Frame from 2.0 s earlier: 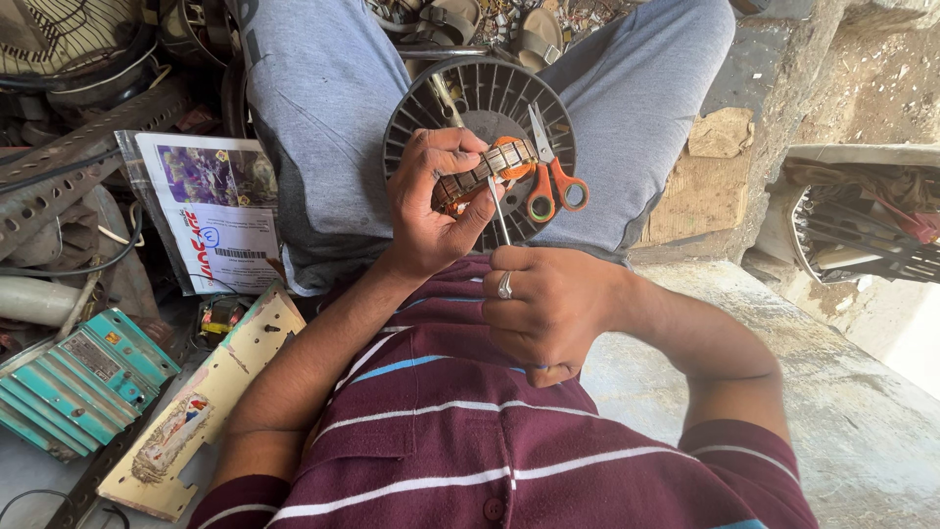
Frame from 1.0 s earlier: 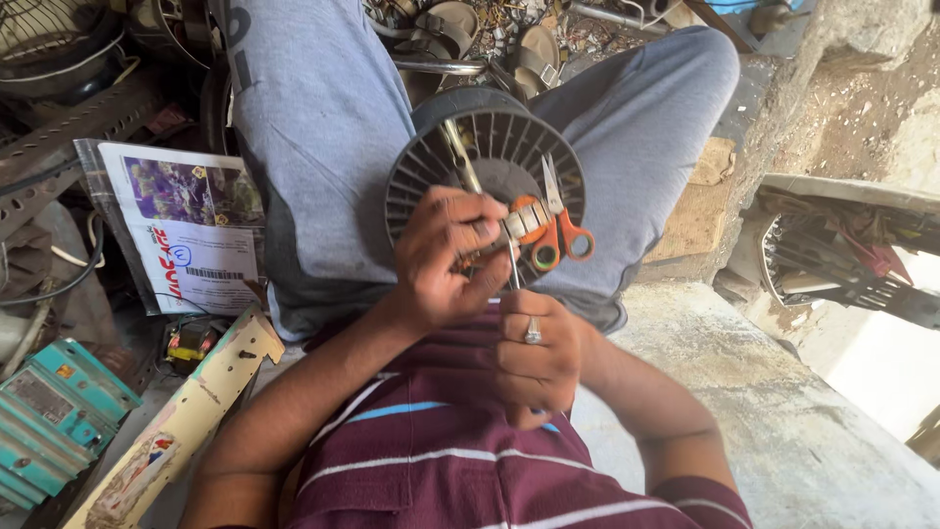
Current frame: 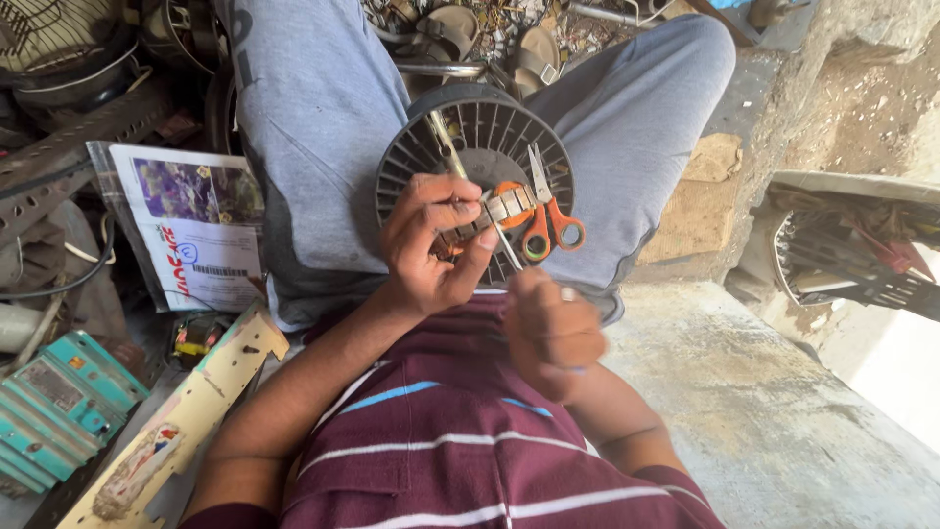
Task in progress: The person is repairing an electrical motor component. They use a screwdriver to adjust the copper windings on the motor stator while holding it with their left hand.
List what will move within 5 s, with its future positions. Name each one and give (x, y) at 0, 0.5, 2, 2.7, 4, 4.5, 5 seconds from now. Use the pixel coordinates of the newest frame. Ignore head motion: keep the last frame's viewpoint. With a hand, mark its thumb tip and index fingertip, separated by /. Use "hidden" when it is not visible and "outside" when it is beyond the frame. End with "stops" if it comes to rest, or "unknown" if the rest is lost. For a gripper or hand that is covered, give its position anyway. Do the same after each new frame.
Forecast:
motor stator with copper windings: (486, 217) (484, 216) (482, 208) (468, 206) (477, 200) stops
blue-handled screwdriver: (532, 287) (567, 261) (580, 241) (559, 218) (571, 254) (544, 243) (531, 241)
right hand: (554, 368)/(554, 354) (640, 309)/(618, 311) (673, 292)/(642, 286) (629, 295)/(647, 253) (635, 300)/(624, 288) (628, 329)/(626, 264) (603, 292)/(603, 324)

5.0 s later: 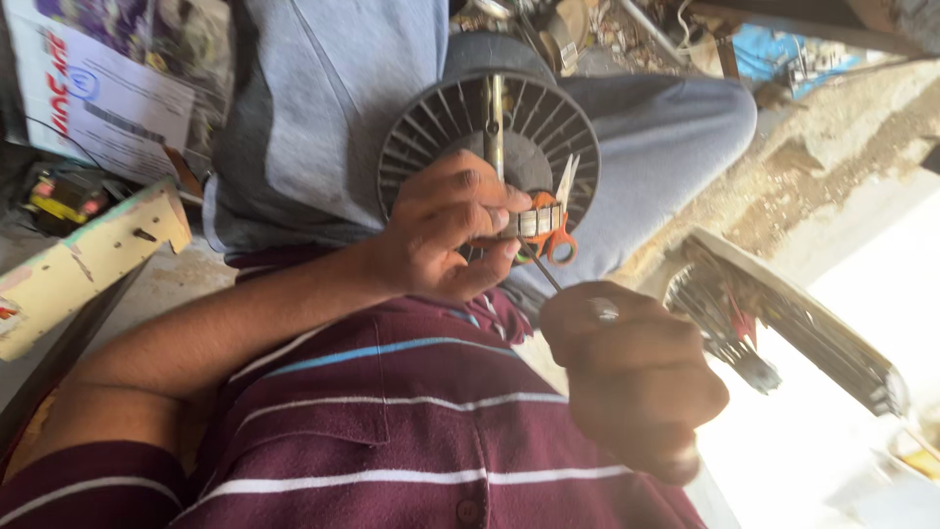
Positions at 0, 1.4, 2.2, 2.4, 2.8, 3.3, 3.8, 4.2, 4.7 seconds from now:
motor stator with copper windings: (517, 225) (504, 231) (499, 234) (500, 235) (508, 234) (510, 234) (506, 238) stops
blue-handled screwdriver: (582, 320) (546, 351) (631, 392) (604, 320) (586, 292) (574, 292) (560, 300) (549, 291) (543, 306)
left hand: (515, 242)/(491, 228) (507, 250)/(479, 232) (492, 248)/(487, 220) (501, 260)/(499, 212) (506, 255)/(500, 210) (514, 258)/(506, 210) (511, 258)/(503, 218) (512, 263)/(492, 227) (510, 262)/(488, 228)
right hand: (670, 437)/(613, 429) (597, 439)/(554, 393) (686, 462)/(667, 441) (673, 368)/(652, 362) (662, 333)/(636, 330) (666, 327)/(619, 328) (580, 323)/(580, 306) (571, 322)/(569, 303) (547, 335)/(547, 320)

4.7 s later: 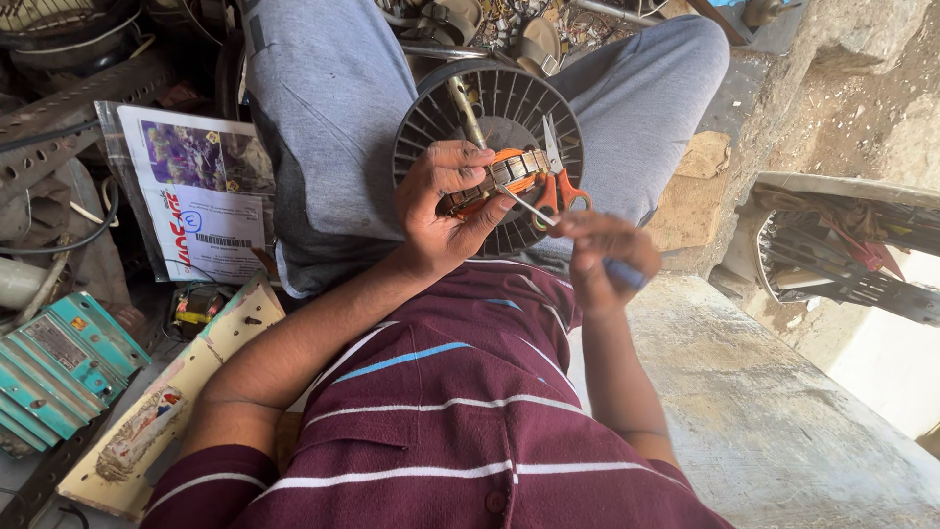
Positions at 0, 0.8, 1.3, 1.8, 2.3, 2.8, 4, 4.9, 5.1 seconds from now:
motor stator with copper windings: (493, 181) (493, 191) (497, 183) (499, 175) (501, 168) (504, 155) (510, 175) (505, 155) (505, 153)
blue-handled screwdriver: (567, 234) (554, 283) (528, 262) (533, 259) (532, 258) (533, 250) (542, 273) (536, 259) (527, 262)
left hand: (512, 200)/(477, 177) (497, 204)/(475, 185) (491, 200)/(478, 186) (494, 193)/(478, 175) (496, 193)/(478, 174) (501, 185)/(480, 167) (501, 199)/(492, 177) (504, 194)/(494, 164) (506, 189)/(493, 162)
right hand: (580, 256)/(579, 247) (522, 272)/(533, 267) (520, 262)/(529, 253) (517, 273)/(529, 270) (519, 286)/(529, 276) (523, 273)/(525, 261) (549, 320)/(547, 290) (533, 285)/(526, 257) (509, 266)/(515, 254)

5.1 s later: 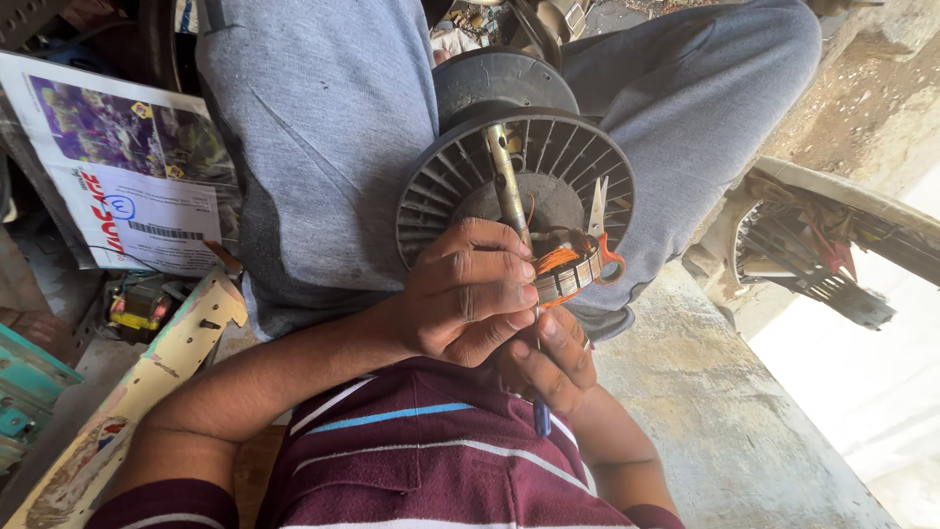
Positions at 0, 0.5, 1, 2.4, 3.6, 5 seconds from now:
motor stator with copper windings: (543, 276) (535, 284) (528, 321) (534, 323) (541, 309) (546, 298)
blue-handled screwdriver: (538, 353) (556, 374) (571, 404) (584, 445) (534, 416) (527, 397)
left hand: (537, 317)/(530, 296) (529, 312)/(524, 285) (526, 333)/(513, 311) (560, 328)/(545, 315) (563, 311)/(545, 299) (562, 307)/(537, 305)
right hand: (516, 349)/(526, 344) (538, 359)/(536, 343) (557, 407)/(549, 386) outside/(555, 443) (492, 527)/(511, 467) (498, 508)/(515, 471)

